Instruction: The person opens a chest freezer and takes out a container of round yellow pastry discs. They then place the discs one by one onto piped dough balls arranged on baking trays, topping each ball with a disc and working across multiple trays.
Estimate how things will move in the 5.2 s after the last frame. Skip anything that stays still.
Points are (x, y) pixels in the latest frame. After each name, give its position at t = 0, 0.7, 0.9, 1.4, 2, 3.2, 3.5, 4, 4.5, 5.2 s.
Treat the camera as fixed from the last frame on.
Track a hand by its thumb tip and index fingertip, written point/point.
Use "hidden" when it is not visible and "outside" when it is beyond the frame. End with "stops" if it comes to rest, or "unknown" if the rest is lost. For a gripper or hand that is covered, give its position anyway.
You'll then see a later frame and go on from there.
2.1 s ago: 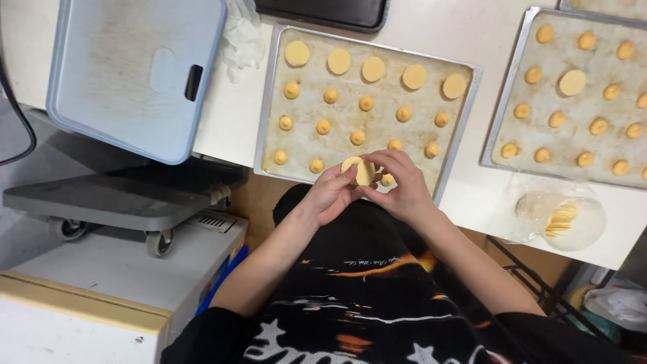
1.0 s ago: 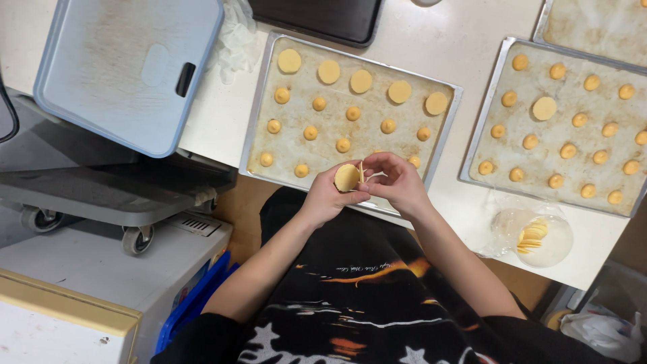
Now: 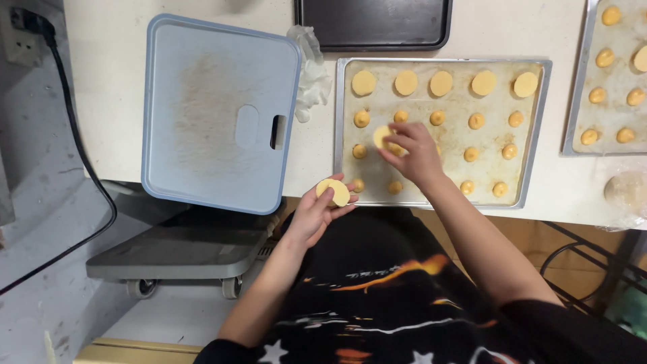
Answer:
round yellow pastry disc: (383, 138) (362, 120) stops
round yellow pastry disc: (337, 193) (333, 198) (332, 198) (335, 195) (365, 183) (404, 117) stops
round yellow pastry disc: hidden hidden hidden hidden (347, 182) (337, 191) (340, 189) (379, 179) (439, 137) (440, 114)
left hand: (331, 186)/(343, 175) (326, 191)/(339, 180) (325, 192)/(338, 180) (327, 189)/(339, 178) (355, 180)/(366, 171) (338, 183)/(347, 178) (337, 182)/(350, 175) (365, 177)/(378, 166) (370, 170)/(379, 162) (365, 170)/(375, 165)
right hand: (379, 147)/(384, 135) (358, 126)/(360, 118) (357, 125)/(360, 118) (358, 128)/(361, 114) (367, 201)/(369, 183) (393, 124)/(398, 113) (393, 125)/(398, 112) (376, 195)/(381, 178) (428, 149)/(437, 136) (427, 119)/(433, 109)

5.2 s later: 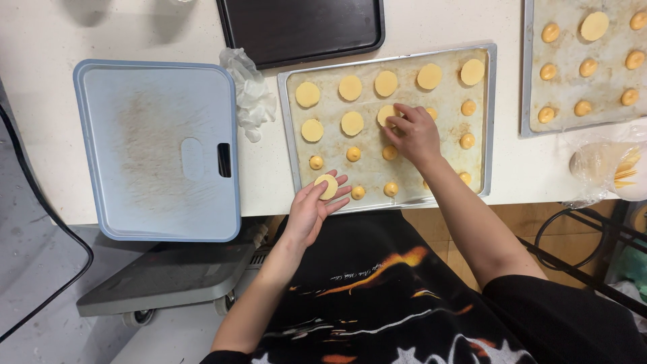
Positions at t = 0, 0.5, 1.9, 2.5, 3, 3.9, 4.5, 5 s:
round yellow pastry disc: (326, 187) (327, 183) (429, 113) (421, 117) stops
round yellow pastry disc: hidden hidden hidden hidden hidden (605, 182) (482, 182) (438, 179)
left hand: (324, 181)/(336, 173) (318, 177)/(336, 167) (343, 175)/(362, 173) (349, 172)/(371, 172) (469, 160)/(479, 162) (562, 165)/(573, 158) (466, 177)/(474, 161) (427, 174)/(430, 162)
right hand: (378, 122)/(381, 112) (379, 127)/(385, 112) (416, 117)/(424, 105) (444, 142)/(462, 124) (618, 180)/(613, 152) (615, 183)/(604, 167) (489, 201)/(482, 168) (439, 195)/(444, 171)

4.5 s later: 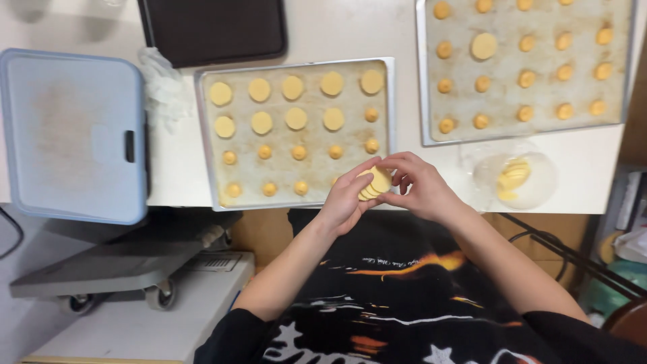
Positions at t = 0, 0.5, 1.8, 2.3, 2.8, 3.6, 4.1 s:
round yellow pastry disc: (380, 179) (346, 176) (374, 114) stops
round yellow pastry disc: hidden hidden (320, 178) (320, 177) (346, 182) (374, 147) (373, 147)
round yellow pastry disc: hidden hidden hidden hidden (331, 186) (323, 200) (323, 199)
left hand: (368, 174)/(381, 161) (337, 170)/(347, 162) (313, 176)/(324, 165) (312, 176)/(324, 164) (338, 182)/(345, 168) (328, 193)/(333, 182) (329, 192)/(334, 180)
right hand: (382, 196)/(377, 165) (346, 190)/(351, 168) (366, 121)/(370, 108) (367, 123)/(370, 110) (347, 199)/(349, 179) (368, 155)/(373, 144) (368, 158)/(371, 147)

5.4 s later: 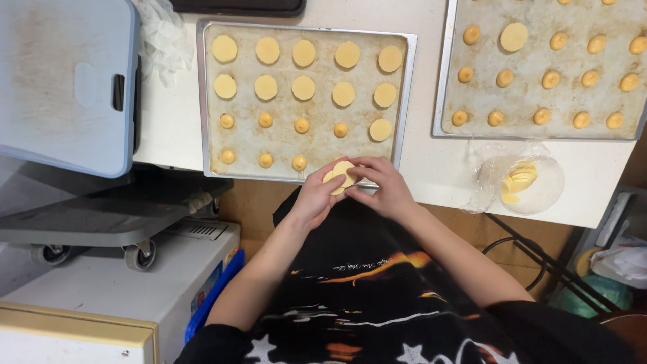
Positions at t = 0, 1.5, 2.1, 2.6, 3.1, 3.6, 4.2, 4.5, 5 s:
round yellow pastry disc: (344, 173) (343, 130) stops
round yellow pastry disc: hidden (278, 158) (285, 163) (269, 167) (265, 150) (306, 142) (347, 143) (376, 172) (342, 162)
round yellow pastry disc: hidden hidden hidden hidden (260, 151) (250, 146) (240, 155) (254, 159) (266, 163)
left hand: (341, 173)/(349, 159) (278, 152)/(297, 141) (286, 150)/(308, 143) (264, 150)/(284, 144) (270, 173)/(274, 135) (258, 161)/(264, 132) (247, 168)/(251, 137) (253, 164)/(264, 140) (266, 166)/(278, 148)
right hand: (350, 195)/(350, 170) (339, 139)/(341, 127) (291, 185)/(293, 153) (275, 184)/(280, 156) (277, 161)/(281, 145) (305, 151)/(318, 137) (344, 142)/(359, 134) (373, 170)/(386, 165) (340, 167)/(347, 161)

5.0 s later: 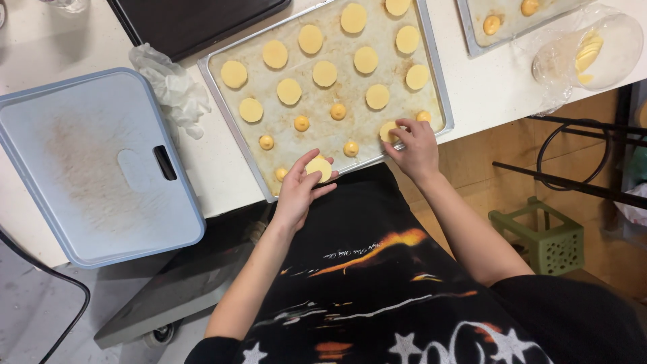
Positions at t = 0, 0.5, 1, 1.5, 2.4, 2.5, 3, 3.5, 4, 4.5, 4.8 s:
round yellow pastry disc: (318, 169) (318, 171) (324, 169) (327, 166) (336, 111) stops
left hand: (318, 172)/(318, 150) (314, 171)/(318, 151) (301, 157)/(321, 147) (301, 154)/(320, 145) (284, 156)/(308, 150) (284, 156)/(308, 150) (287, 151)/(312, 147) (396, 110)/(411, 114) (450, 115)/(462, 115) (453, 112)/(466, 110) (502, 92)/(511, 82)
right hand: (384, 140)/(390, 130) (382, 140)/(390, 131) (349, 175)/(353, 152) (336, 175)/(334, 160) (335, 119)/(334, 111) (335, 119)/(335, 111) (358, 129)/(361, 112) (598, 64)/(605, 42) (568, 64)/(560, 47) (562, 64)/(560, 60) (570, 75)/(574, 62)

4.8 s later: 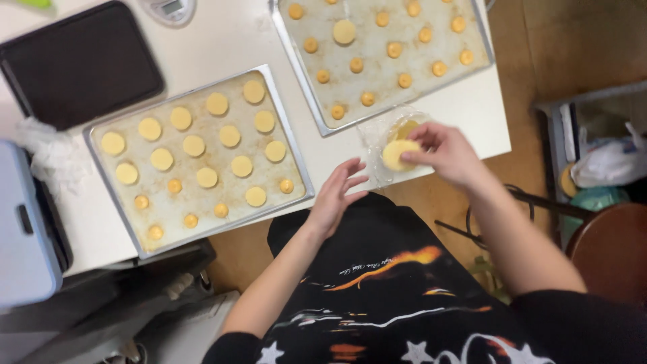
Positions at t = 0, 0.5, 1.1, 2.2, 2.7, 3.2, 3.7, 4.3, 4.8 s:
round yellow pastry disc: (400, 155) (272, 204) (161, 224) (172, 192) (167, 193) stops
round yellow pastry disc: hidden hidden (152, 253) (134, 263) (141, 255) (156, 224) (151, 206) stops
left hand: (339, 168)/(357, 159) (261, 190)/(285, 178) (148, 247)/(164, 227) (128, 258)/(147, 239) (143, 252)/(160, 232) (134, 258)/(152, 237) (130, 260)/(151, 240) (124, 254)/(151, 235) (133, 252)/(157, 234)
right hand: (402, 157)/(407, 146) (282, 223)/(272, 189) (177, 228)/(178, 202) (188, 196)/(185, 190) (152, 270)/(137, 240) (167, 236)/(162, 216) (164, 213)/(152, 206) (151, 245)/(141, 226) (143, 270)/(137, 244)

